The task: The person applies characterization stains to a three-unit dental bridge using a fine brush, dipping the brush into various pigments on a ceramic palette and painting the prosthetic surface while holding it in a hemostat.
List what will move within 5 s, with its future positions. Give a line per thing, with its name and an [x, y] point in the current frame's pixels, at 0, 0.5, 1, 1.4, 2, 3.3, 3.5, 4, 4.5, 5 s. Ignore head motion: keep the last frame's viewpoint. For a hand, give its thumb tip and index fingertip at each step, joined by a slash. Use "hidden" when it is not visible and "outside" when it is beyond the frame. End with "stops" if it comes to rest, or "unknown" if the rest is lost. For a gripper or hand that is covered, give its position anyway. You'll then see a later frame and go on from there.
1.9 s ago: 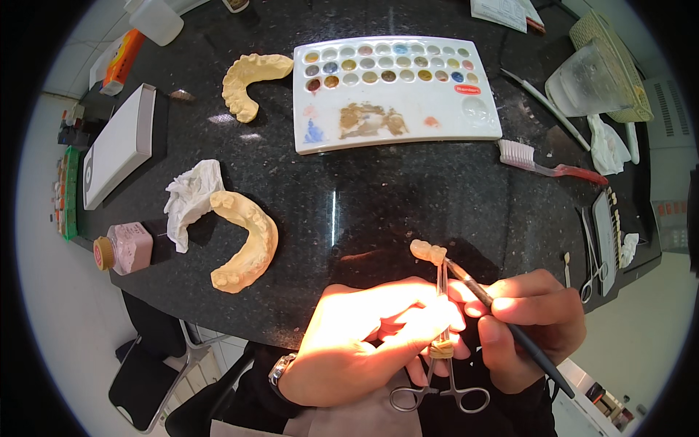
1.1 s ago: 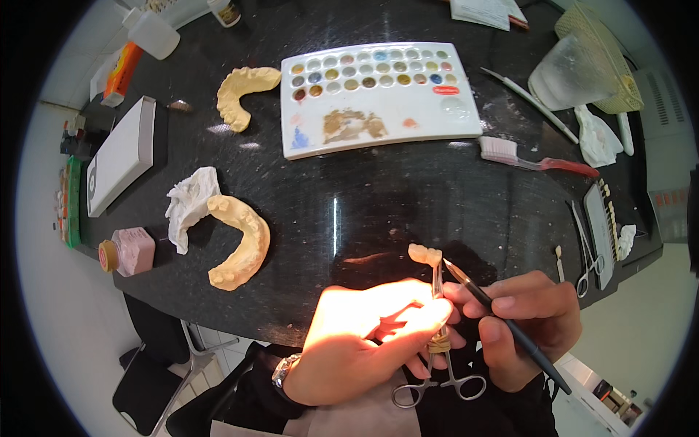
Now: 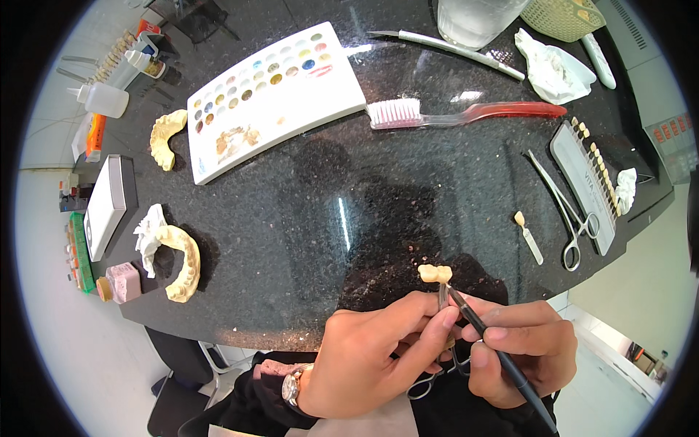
dark-handled fine brush: [502, 356] [494, 363] [499, 365] [499, 367] [505, 352] [511, 358] [518, 357] [526, 324] [608, 288] [605, 299]
steel hemostat with rubber band: [446, 345] [448, 343] [449, 346] [448, 345] [444, 345] [438, 351] [437, 352] [432, 358] [430, 349] [449, 350]
three-unit ceramic dental bridge: [435, 273] [439, 274] [442, 273] [439, 273] [432, 271] [431, 271] [429, 271] [430, 266] [415, 263] [447, 271]
left hand: [450, 321]/[448, 310] [439, 317]/[441, 310] [443, 317]/[443, 308] [448, 318]/[446, 305] [445, 316]/[442, 314] [444, 324]/[457, 322] [443, 325]/[457, 320] [440, 323]/[446, 334] [431, 309]/[434, 330] [459, 321]/[458, 331]
right hand: [464, 351]/[498, 330] [458, 354]/[490, 335] [464, 354]/[497, 336] [463, 355]/[495, 336] [463, 344]/[490, 329] [468, 352]/[494, 332] [478, 351]/[502, 327] [515, 311]/[514, 298] [594, 274]/[593, 259] [588, 272]/[590, 257]

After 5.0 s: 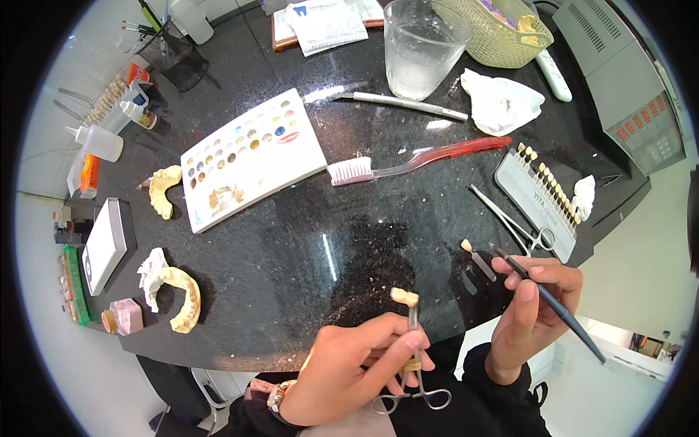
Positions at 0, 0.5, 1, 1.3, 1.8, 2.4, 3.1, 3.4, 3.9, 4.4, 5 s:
dark-handled fine brush: [554, 304] [553, 297] [558, 272] [552, 265] [545, 265] [529, 309] [500, 347] [497, 365] [505, 351] [507, 347] [426, 355]
steel hemostat with rubber band: [413, 362] [452, 345] [455, 338] [462, 330] [469, 321] [475, 324] [453, 338] [451, 350] [444, 355] [432, 353] [329, 326]
three-unit ceramic dental bridge: [404, 296] [442, 280] [436, 276] [440, 269] [446, 266] [453, 271] [444, 291] [441, 299] [430, 290] [419, 285] [277, 251]
left hand: [418, 337]/[420, 346] [456, 318]/[448, 330] [452, 309]/[445, 325] [460, 301]/[452, 315] [469, 294]/[455, 311] [468, 299]/[456, 308] [450, 322]/[439, 320] [439, 332]/[431, 326] [441, 333]/[431, 338] [433, 326]/[429, 336] [306, 298]/[329, 300]
right hand: [530, 283]/[535, 269] [540, 283]/[526, 257] [547, 264]/[533, 246] [539, 261]/[529, 240] [536, 260]/[531, 245] [509, 313]/[527, 288] [484, 350]/[506, 320] [472, 364]/[499, 333] [485, 341]/[504, 319] [479, 330]/[497, 306] [370, 341]/[401, 334]

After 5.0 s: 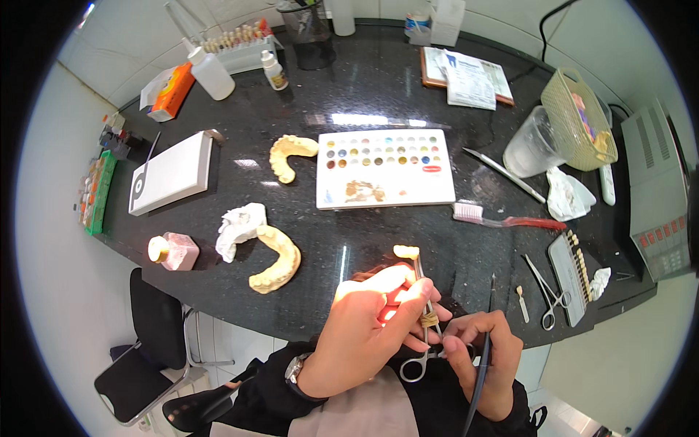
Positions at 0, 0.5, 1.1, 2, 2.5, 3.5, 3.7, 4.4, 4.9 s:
dark-handled fine brush: [485, 355] [478, 349] [479, 344] [585, 225] [500, 141] [448, 105] [444, 104] [489, 140] [475, 153]
steel hemostat with rubber band: [428, 319] [416, 310] [422, 312] [382, 331] [373, 311] [365, 304] [362, 300] [368, 307] [360, 291]
three-unit ceramic dental bridge: [406, 251] [395, 239] [406, 250] [369, 277] [366, 270] [368, 275] [366, 271] [370, 277] [360, 272]
left hand: [422, 293]/[432, 299] [413, 285]/[423, 287] [420, 287]/[428, 295] [368, 313]/[375, 314] [368, 297]/[376, 291] [354, 303]/[374, 290] [350, 303]/[367, 278] [358, 300]/[371, 288] [357, 292]/[372, 283]
right hand: [448, 338]/[469, 338] [439, 329]/[466, 338] [437, 333]/[467, 341] [562, 179]/[560, 187] [450, 138]/[456, 129] [404, 127]/[409, 132] [401, 125]/[407, 131] [452, 148]/[455, 134] [437, 161]/[434, 145]

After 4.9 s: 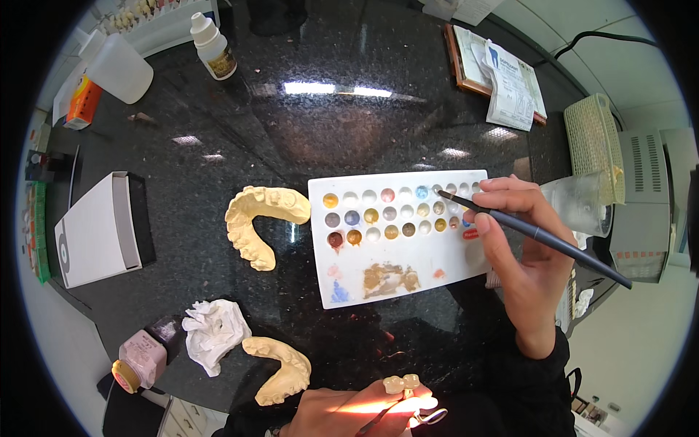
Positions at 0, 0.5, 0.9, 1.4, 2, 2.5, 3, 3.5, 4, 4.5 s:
dark-handled fine brush: [537, 234] [535, 258] [555, 243] [566, 233] [573, 245] [568, 239] [564, 234] [562, 228] [564, 230] [575, 254]
three-unit ceramic dental bridge: [401, 383] [400, 381] [399, 381] [403, 383] [382, 380] [366, 385] [367, 383] [364, 380] stops
left hand: [408, 414]/[417, 394] [409, 412]/[414, 396] [412, 407]/[416, 396] [408, 412]/[406, 396] [399, 399]/[407, 390] [385, 396]/[396, 396] [390, 396]/[400, 396] [385, 394]/[394, 393] stops
right hand: [482, 223]/[486, 204] [494, 236]/[486, 215] [511, 226]/[505, 208] [517, 220]/[518, 200] [515, 233]/[517, 222] [509, 227]/[514, 223] [509, 225]/[512, 220] [515, 222]/[515, 221] [516, 222]/[516, 221] [512, 252]/[520, 245]

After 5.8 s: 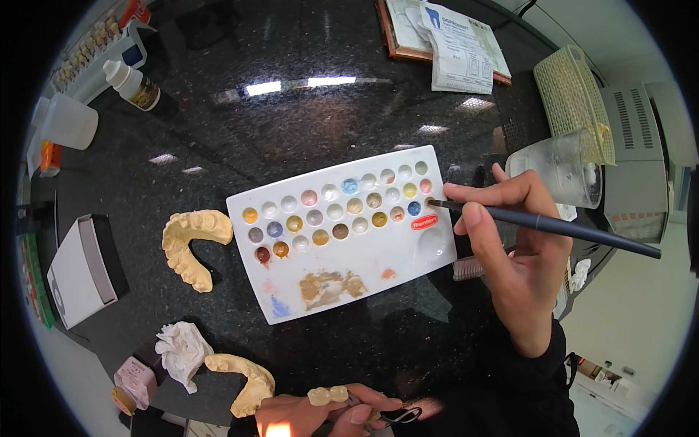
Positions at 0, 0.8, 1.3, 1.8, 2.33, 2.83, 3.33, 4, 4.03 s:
dark-handled fine brush: [548, 225] [547, 229] [546, 226] [544, 227] [545, 220] [546, 202] [528, 146] stops
steel hemostat with rubber band: [374, 415] [372, 416] [373, 416] [373, 416] [376, 415] [376, 417] [392, 428] stops
three-unit ceramic dental bridge: [328, 395] [325, 396] [325, 395] [325, 395] [329, 394] [345, 393] [378, 408] stops
left hand: [351, 402]/[363, 402] [350, 404]/[363, 404] [349, 405]/[362, 403] [349, 404]/[361, 403] [356, 406]/[364, 402] [371, 410]/[373, 397] [374, 425]/[374, 408] stops
right hand: [468, 214]/[477, 205] [467, 216]/[477, 203] [468, 216]/[476, 203] [467, 219]/[475, 206] [472, 215]/[476, 200] [493, 204]/[496, 183] [434, 158]/[443, 165] [428, 159]/[444, 158] [433, 162]/[448, 159]

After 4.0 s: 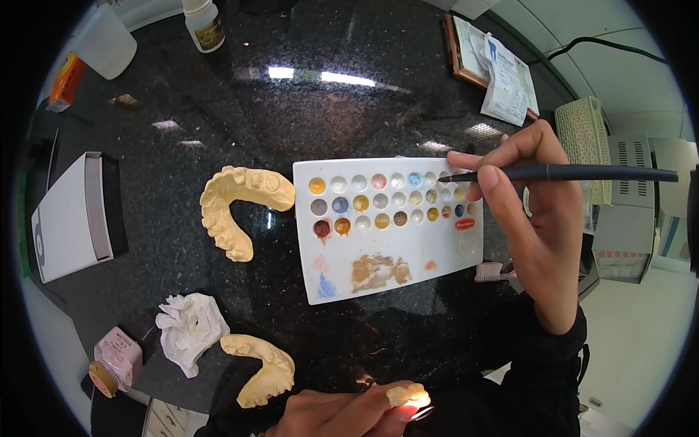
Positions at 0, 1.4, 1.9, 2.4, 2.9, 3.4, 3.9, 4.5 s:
dark-handled fine brush: [560, 172] [553, 149] [550, 143] [551, 143] [552, 145] [553, 143] [559, 161] [559, 160]
right hand: [486, 171]/[496, 172] [494, 155]/[498, 156] [493, 148]/[497, 155] [486, 153]/[492, 158] [484, 152]/[492, 159] [483, 153]/[489, 157] [494, 161]/[496, 160] [489, 162]/[490, 163]

